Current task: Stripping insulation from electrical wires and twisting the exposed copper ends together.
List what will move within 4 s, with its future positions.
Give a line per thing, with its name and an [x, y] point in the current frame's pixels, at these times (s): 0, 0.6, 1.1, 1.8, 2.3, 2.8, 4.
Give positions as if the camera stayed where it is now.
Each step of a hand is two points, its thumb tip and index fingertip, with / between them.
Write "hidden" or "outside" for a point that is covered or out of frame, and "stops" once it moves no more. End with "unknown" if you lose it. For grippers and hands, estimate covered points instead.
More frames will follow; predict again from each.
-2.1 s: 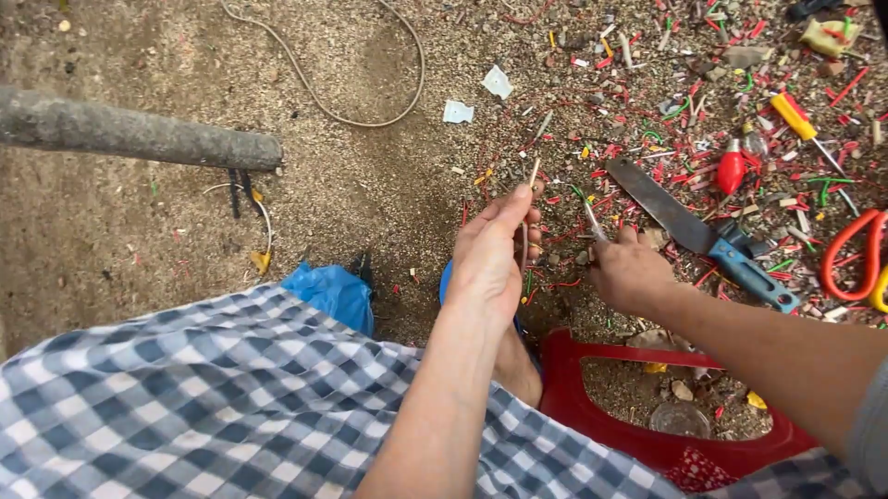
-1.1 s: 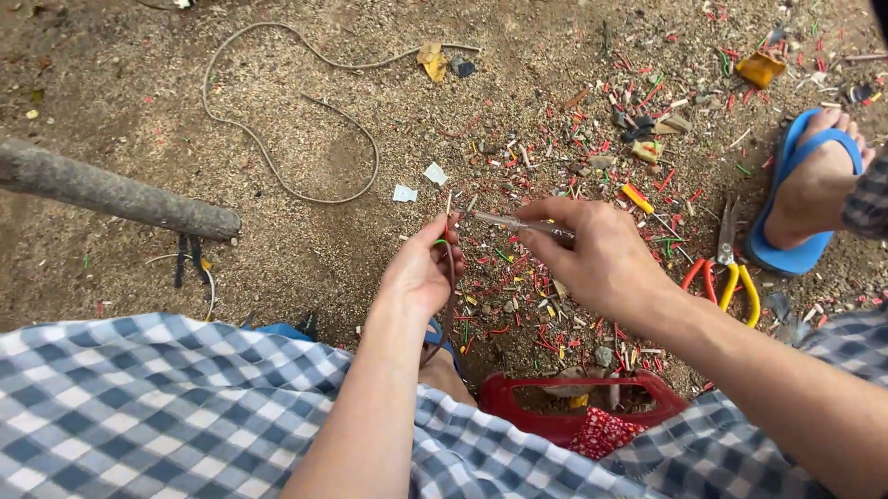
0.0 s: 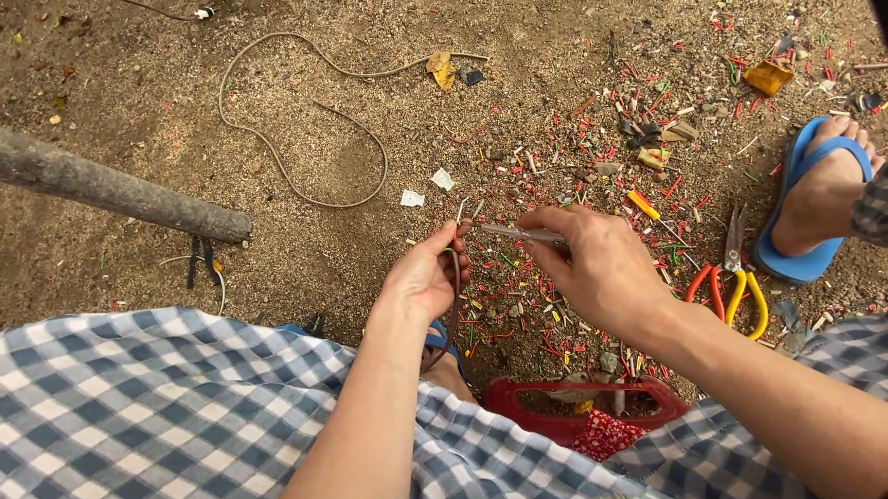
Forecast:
brown cable with red and green wires: [457, 272] [456, 277] [455, 278] [455, 278] [453, 279] [449, 275] [504, 265]
clear-handled tester screwdriver: [520, 234] [518, 238] [506, 243] [514, 253] [505, 247] [519, 251] [565, 175]
left hand: [451, 219]/[462, 230] [455, 228]/[467, 237] [457, 226]/[461, 234] [457, 228]/[461, 233] [459, 233]/[461, 237] [456, 229]/[461, 232] [514, 232]/[525, 234]
right hand: [541, 244]/[521, 225] [543, 249]/[524, 234] [543, 254]/[530, 257] [534, 241]/[530, 261] [533, 254]/[526, 268] [543, 260]/[537, 260] [545, 192]/[536, 191]

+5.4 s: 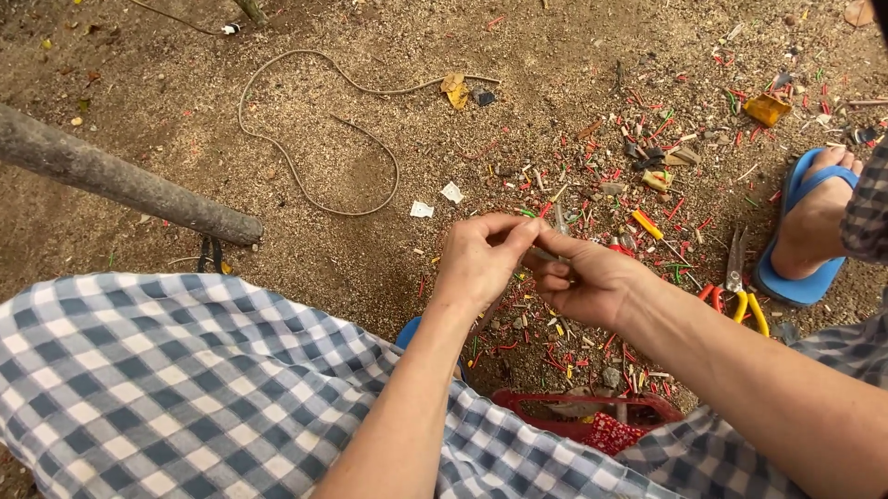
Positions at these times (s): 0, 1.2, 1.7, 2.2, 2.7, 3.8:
brown cable with red and green wires: [524, 255] [540, 279] [539, 275] [540, 278] [546, 283] [530, 267]
clear-handled tester screwdriver: [559, 222] [554, 234] [555, 231] [557, 233] [565, 241] [551, 226]
left hand: [541, 228]/[537, 230] [513, 219]/[512, 227] [515, 230]/[510, 231] [511, 232]/[505, 227] [518, 237]/[514, 232] [506, 215]/[501, 215]
right hand: [545, 222]/[533, 236] [533, 244]/[537, 257] [533, 243]/[540, 258] [536, 245]/[543, 262] [539, 251]/[546, 268] [523, 227]/[527, 242]

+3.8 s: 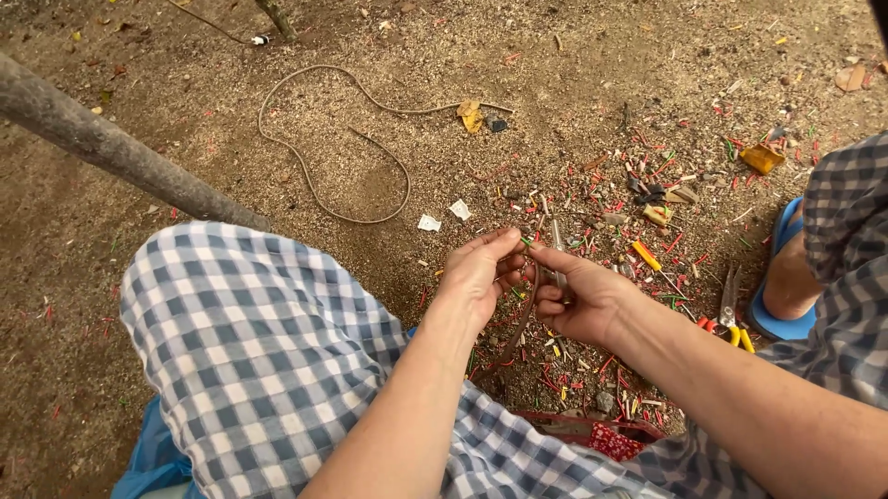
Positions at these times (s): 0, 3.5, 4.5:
brown cable with red and green wires: [534, 281] [537, 326] [502, 250]
clear-handled tester screwdriver: [558, 247] [577, 284] [547, 238]
left hand: [518, 233]/[512, 233] outside/[18, 119] [499, 257]/[514, 250]
right hand: [533, 245]/[534, 259] [564, 274]/[559, 282] [541, 230]/[523, 233]

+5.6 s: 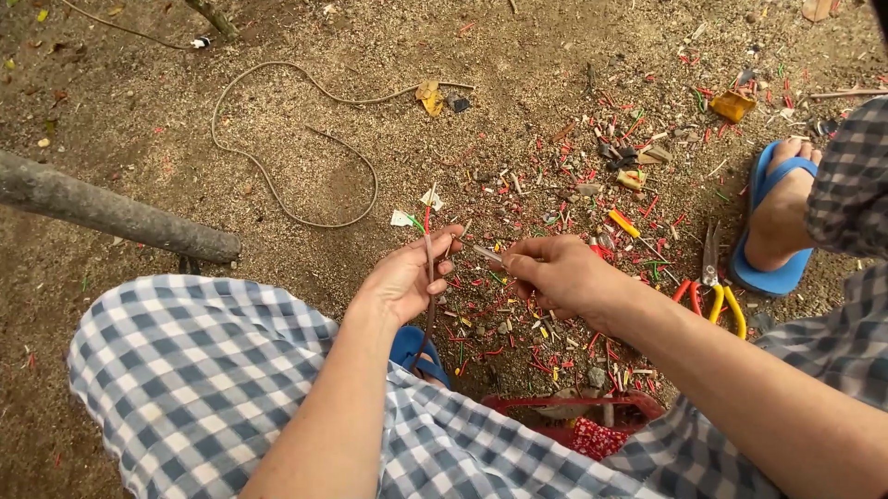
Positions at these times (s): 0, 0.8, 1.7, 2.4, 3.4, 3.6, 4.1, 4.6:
brown cable with red and green wires: [430, 266] [438, 272] [480, 280] [486, 286] [483, 288] [481, 285] [489, 286] [489, 280]
clear-handled tester screwdriver: [490, 256] [509, 266] [526, 242] [519, 249] [529, 256] [527, 249] [538, 274] [535, 278]
left hand: [448, 236]/[458, 228] [457, 250]/[463, 244] [498, 267]/[497, 263] [505, 275]/[503, 277] [503, 267]/[499, 269] [501, 265]/[499, 266] [509, 274]/[510, 260] [501, 266]/[503, 256]
right hand: [512, 262]/[501, 267] [526, 279]/[526, 275] [512, 269]/[517, 268] [512, 282]/[514, 275] [516, 270]/[520, 281] [514, 266]/[521, 274] stops

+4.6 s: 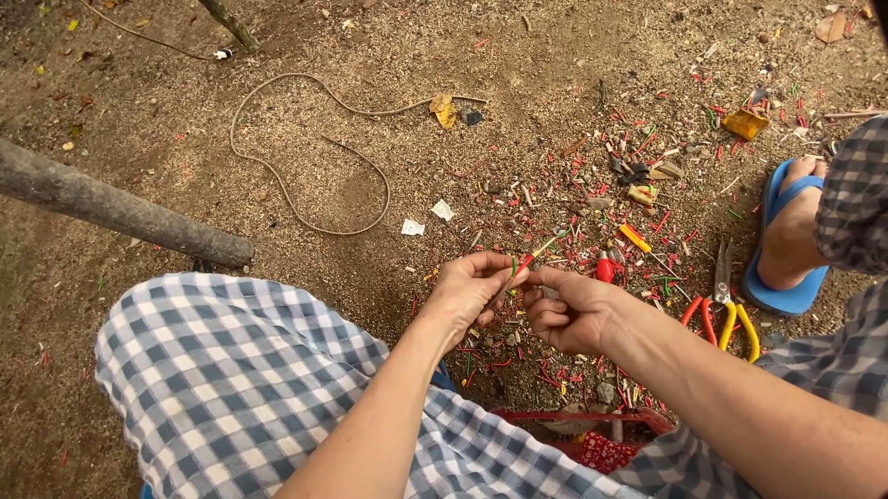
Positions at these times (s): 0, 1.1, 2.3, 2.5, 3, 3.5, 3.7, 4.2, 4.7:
brown cable with red and green wires: [501, 291] [489, 298] [486, 299] [489, 301] [486, 297] [483, 297] [485, 298] [487, 302] [490, 304]
clear-handled tester screwdriver: [547, 290] [535, 260] [528, 264] [535, 262] [525, 268] [518, 270] [518, 269] [530, 257] [526, 268]
left hand: [514, 277]/[516, 268] [509, 276]/[508, 281] [509, 282]/[510, 284] [510, 284]/[510, 288] [506, 277]/[509, 281] [502, 272]/[497, 282] [506, 274]/[495, 283] [513, 269]/[513, 289] [509, 278]/[513, 295]
right hand: [527, 281]/[533, 282] [524, 284]/[535, 289] [516, 291]/[526, 301] [525, 284]/[530, 292] [510, 293]/[521, 298] [513, 293]/[521, 304] [515, 293]/[518, 299] [523, 281]/[528, 289] [513, 288]/[525, 298]

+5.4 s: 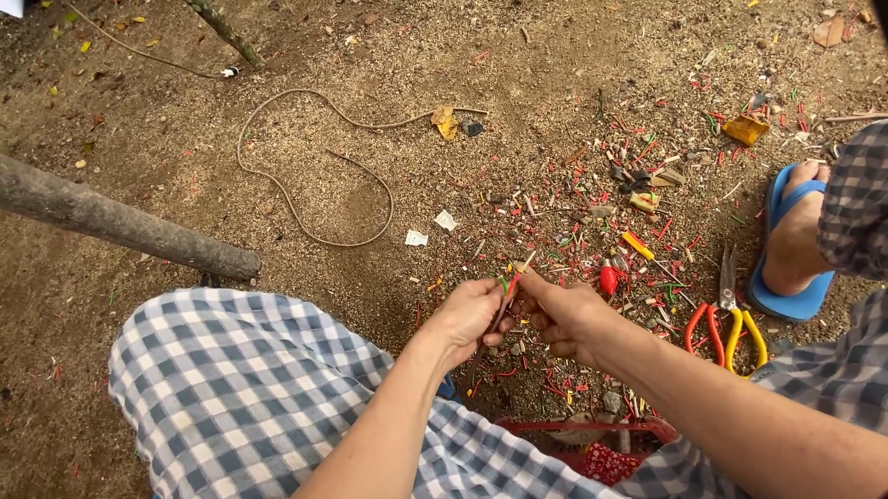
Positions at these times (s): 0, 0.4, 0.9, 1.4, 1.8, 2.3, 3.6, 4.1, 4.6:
brown cable with red and green wires: [501, 308] [507, 303] [499, 305] [500, 300] [497, 302] [499, 307] [537, 306] [543, 312] [557, 331]
clear-handled tester screwdriver: [527, 280] [545, 282] [547, 258] [542, 256] [510, 259] [514, 266] [568, 253] [573, 272] [582, 272]
left hand: [508, 289]/[517, 297] [509, 285]/[516, 286] [513, 284]/[515, 286] [506, 284]/[509, 284] [501, 286]/[507, 283] [509, 295]/[516, 283] [529, 247]/[524, 249] [535, 254]/[530, 259] [531, 276]/[529, 273]
right hand: [524, 271]/[529, 308] [538, 280]/[531, 298] [531, 280]/[536, 289] [520, 285]/[530, 268] [513, 290]/[508, 262] [511, 292]/[508, 267] [543, 264]/[545, 286] [547, 279]/[550, 299] [551, 296]/[556, 303]

